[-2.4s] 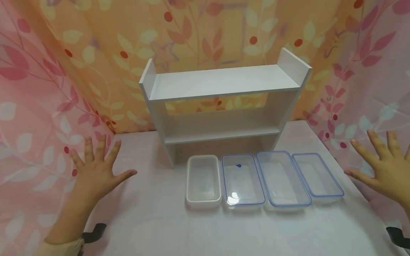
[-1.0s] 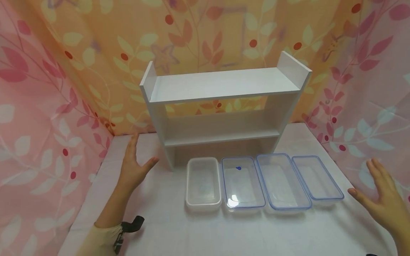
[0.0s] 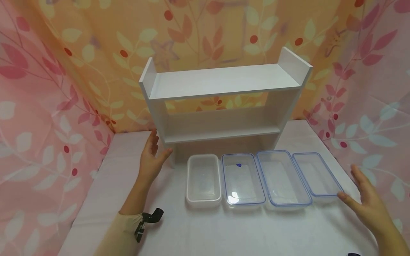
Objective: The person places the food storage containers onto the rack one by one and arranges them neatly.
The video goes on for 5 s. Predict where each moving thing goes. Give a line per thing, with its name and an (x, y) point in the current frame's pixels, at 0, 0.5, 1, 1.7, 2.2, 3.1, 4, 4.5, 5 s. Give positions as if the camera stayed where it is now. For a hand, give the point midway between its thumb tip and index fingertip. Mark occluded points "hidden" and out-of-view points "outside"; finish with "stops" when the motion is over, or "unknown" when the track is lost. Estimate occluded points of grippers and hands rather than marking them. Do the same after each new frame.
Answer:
small clear container with blue-rimmed lid: (316, 176) (316, 176) (316, 176) (317, 177) (318, 176) (328, 165) (330, 151) (330, 143) (331, 132)
right hand: (347, 181) (336, 184) (332, 188) (329, 190) (330, 188) (342, 177) (348, 165) (351, 157) (356, 145)

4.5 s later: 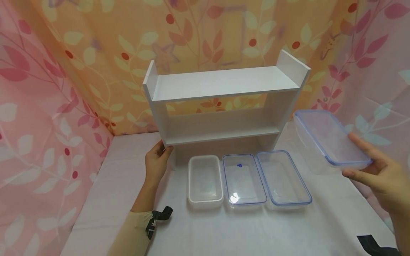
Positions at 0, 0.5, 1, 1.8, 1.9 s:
small clear container with blue-rimmed lid: (329, 142) (330, 131) (325, 116) (288, 80) (278, 76)
right hand: (349, 155) (354, 143) (353, 126) (312, 80) (304, 76)

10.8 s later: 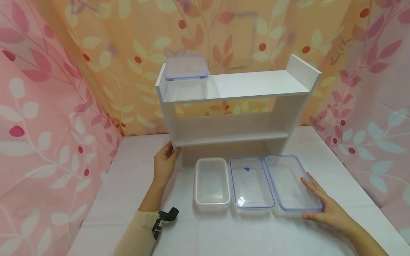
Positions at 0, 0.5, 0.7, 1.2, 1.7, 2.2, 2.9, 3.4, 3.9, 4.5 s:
large clear container with blue-rimmed lid: (293, 186) (295, 183) (297, 181) (307, 175) (314, 169) (319, 162) (329, 149) (339, 132) (326, 104) (304, 73)
right hand: (305, 199) (309, 196) (311, 194) (324, 187) (333, 183) (342, 176) (357, 161) (369, 140) (359, 104) (330, 66)

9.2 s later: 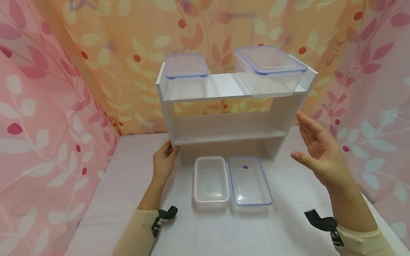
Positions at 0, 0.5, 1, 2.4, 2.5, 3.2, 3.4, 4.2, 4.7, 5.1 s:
clear container with blue vent on lid: (250, 183) (250, 183) (250, 183) (250, 183) (250, 182) (250, 183) (252, 181) (255, 178) (258, 176) (258, 171)
right hand: (297, 137) (280, 162) (275, 174) (265, 192) (264, 193) (262, 192) (263, 190) (268, 187) (272, 186) (273, 181)

